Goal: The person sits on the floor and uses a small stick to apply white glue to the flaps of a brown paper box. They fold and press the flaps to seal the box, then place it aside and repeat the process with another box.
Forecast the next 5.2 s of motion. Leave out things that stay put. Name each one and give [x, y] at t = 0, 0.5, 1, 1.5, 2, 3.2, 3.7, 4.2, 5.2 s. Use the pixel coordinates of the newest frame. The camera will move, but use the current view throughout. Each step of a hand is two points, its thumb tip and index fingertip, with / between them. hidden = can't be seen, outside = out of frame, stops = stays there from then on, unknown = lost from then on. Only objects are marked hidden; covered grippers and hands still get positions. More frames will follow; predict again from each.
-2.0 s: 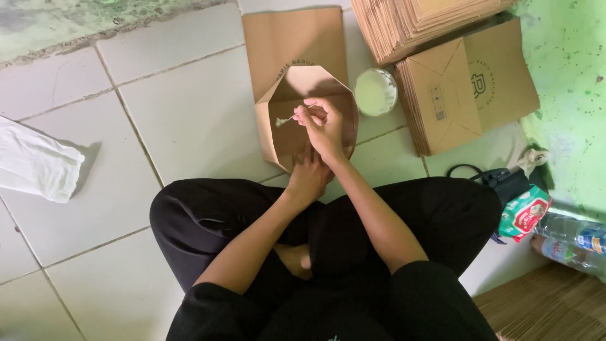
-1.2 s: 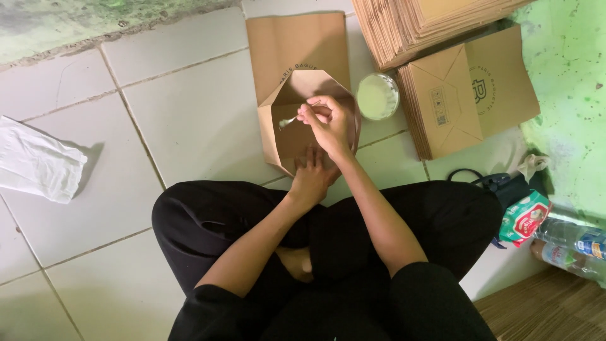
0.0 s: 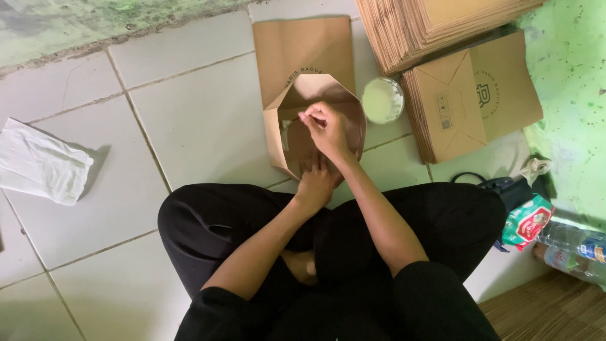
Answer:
small glue stick: [294, 119] [322, 119] [321, 115] [320, 121] [294, 140] [301, 117] [351, 138] [351, 138] [345, 140]
left hand: [330, 184]/[342, 169] [329, 182]/[352, 156] [330, 184]/[346, 155] [337, 186]/[338, 162] [335, 189]/[329, 175] [339, 195]/[327, 162] [345, 190]/[357, 154] [333, 176]/[364, 157] [333, 173]/[362, 157]
right hand: [300, 114]/[305, 113] [325, 110]/[326, 111] [324, 109]/[323, 113] [323, 117]/[322, 119] [296, 136]/[297, 137] [307, 115]/[309, 116] [342, 134]/[348, 133] [348, 133]/[352, 132] [343, 130]/[344, 123]

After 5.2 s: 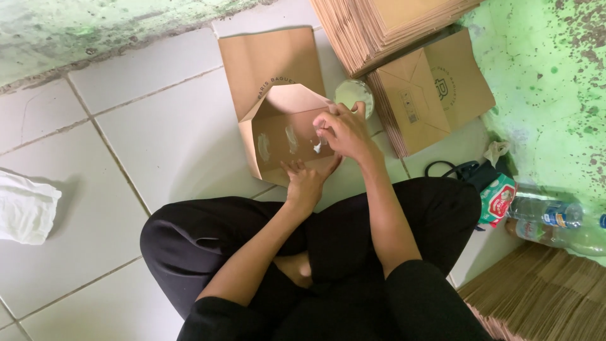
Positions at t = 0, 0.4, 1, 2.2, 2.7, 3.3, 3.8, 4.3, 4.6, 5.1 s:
brown paper bag with folded bottom flaps: [281, 114] [282, 114] [282, 113] [288, 116] [284, 110] [286, 108] [286, 108] [288, 107] [294, 112] [284, 115]
small glue stick: [321, 143] [320, 129] [319, 121] [366, 99] stops
left hand: [313, 177]/[339, 157] [312, 177]/[340, 159] [317, 177]/[341, 158] [282, 147]/[277, 119] [302, 148]/[298, 130] [301, 152]/[297, 135] [301, 154]/[296, 136] [304, 155]/[300, 131] [296, 154]/[281, 118] [247, 133]/[219, 110]
right hand: [318, 134]/[318, 127] [317, 117]/[317, 114] [320, 116]/[323, 121] [331, 112]/[330, 106] [326, 125]/[316, 113] [335, 130]/[318, 115] [336, 127]/[319, 113] [336, 124]/[322, 111] [337, 112]/[334, 104] [316, 128]/[307, 125]

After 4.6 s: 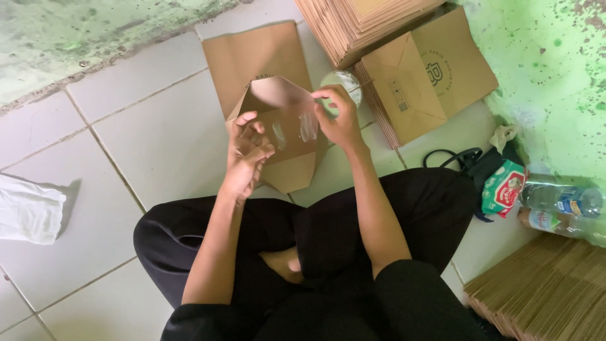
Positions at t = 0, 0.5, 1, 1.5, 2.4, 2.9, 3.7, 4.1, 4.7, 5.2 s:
brown paper bag with folded bottom flaps: [268, 108] [267, 112] [266, 113] [267, 113] [270, 120] stops
small glue stick: [359, 86] [359, 86] [359, 86] [359, 86] [359, 86] [349, 94] [343, 92] [341, 88] [342, 90] [344, 92]
left hand: [271, 149]/[253, 114] [223, 131]/[194, 110] [246, 145]/[249, 135] [259, 159]/[255, 135] [268, 171]/[264, 142] [254, 167]/[255, 155] [255, 166]/[253, 136] stops
right hand: [315, 104]/[311, 96] [300, 122]/[291, 120] [302, 131]/[290, 125] [305, 141]/[283, 113] [334, 114]/[349, 98] [357, 90]/[376, 79] [348, 85]/[365, 72] [343, 85]/[360, 66] [356, 91]/[362, 71] [352, 83]/[362, 74]

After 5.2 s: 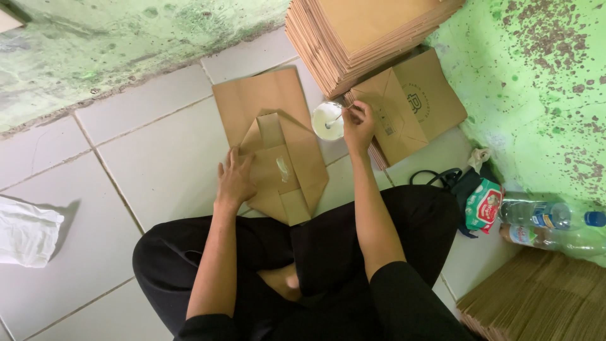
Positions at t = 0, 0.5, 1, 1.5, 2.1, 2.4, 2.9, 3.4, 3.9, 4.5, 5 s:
small glue stick: [337, 117] [344, 116] [345, 117] [350, 116] [320, 113] [267, 143] [258, 148] [269, 130] [279, 124] stops
left hand: [253, 184]/[253, 157] [256, 180]/[252, 157] [257, 177]/[252, 153] [252, 172]/[244, 145] [254, 172]/[249, 147] [255, 174]/[248, 153] [255, 174]/[250, 154] [255, 175]/[249, 155] [253, 174]/[250, 145] stops
right hand: [344, 109]/[353, 102] [352, 104]/[358, 103] [351, 109]/[353, 106] [360, 111]/[359, 103] [336, 103]/[340, 97] [274, 132]/[277, 126] [264, 140]/[265, 134] [279, 124]/[279, 120] [292, 117]/[295, 112] [294, 116]/[295, 113] [290, 118]/[290, 115]

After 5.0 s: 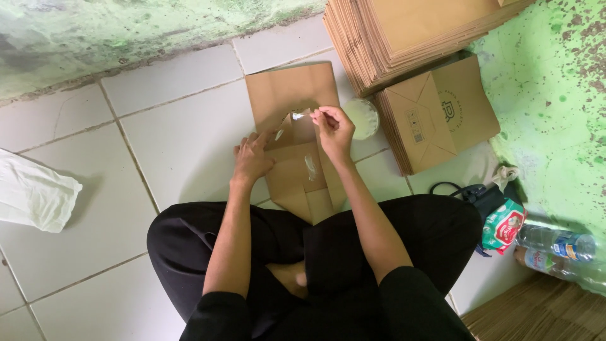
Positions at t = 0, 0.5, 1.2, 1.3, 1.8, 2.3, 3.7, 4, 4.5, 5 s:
small glue stick: [305, 115] [305, 116] [331, 114] [327, 115] [338, 122] [329, 125] [282, 129] [281, 133] [293, 119] [283, 126]
left hand: [273, 163]/[274, 131] [272, 163]/[274, 133] [276, 164]/[274, 133] [276, 164]/[274, 134] [276, 165]/[272, 134] [274, 164]/[270, 132] [275, 165]/[262, 134] stops
right hand: [317, 112]/[319, 109] [316, 114]/[317, 111] [344, 109]/[346, 106] [340, 109]/[342, 107] [351, 114]/[351, 111] [335, 116]/[333, 119] [292, 129]/[288, 127] [292, 128]/[291, 127] [307, 117]/[303, 116] [294, 126]/[289, 126]

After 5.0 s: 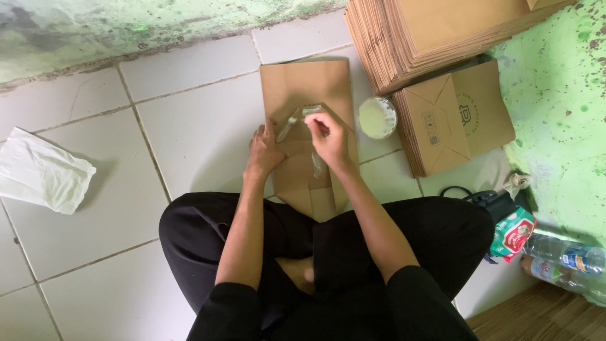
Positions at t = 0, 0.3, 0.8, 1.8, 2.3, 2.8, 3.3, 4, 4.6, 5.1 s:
brown paper bag with folded bottom flaps: [310, 138] [309, 138] [305, 125] [303, 102] [302, 102] [303, 103] stops
small glue stick: [299, 119] [320, 106] [391, 97] [392, 112] [398, 113] [346, 163] [350, 155] [355, 150] [315, 175] [317, 176]
left hand: [286, 158]/[275, 124] [287, 162]/[277, 127] [288, 150]/[263, 110] [288, 161]/[277, 125] [319, 180]/[322, 160] [316, 188]/[321, 155] [315, 189]/[321, 155] [317, 188]/[321, 156] [286, 172]/[291, 152] [290, 173]/[293, 152]
right hand: [310, 119]/[306, 119] [335, 104]/[336, 103] [413, 98]/[416, 98] [407, 109]/[410, 110] [418, 110]/[420, 111] [356, 151]/[358, 147] [359, 148]/[359, 144] [366, 146]/[366, 142] [322, 167]/[320, 164] [321, 168]/[319, 166]

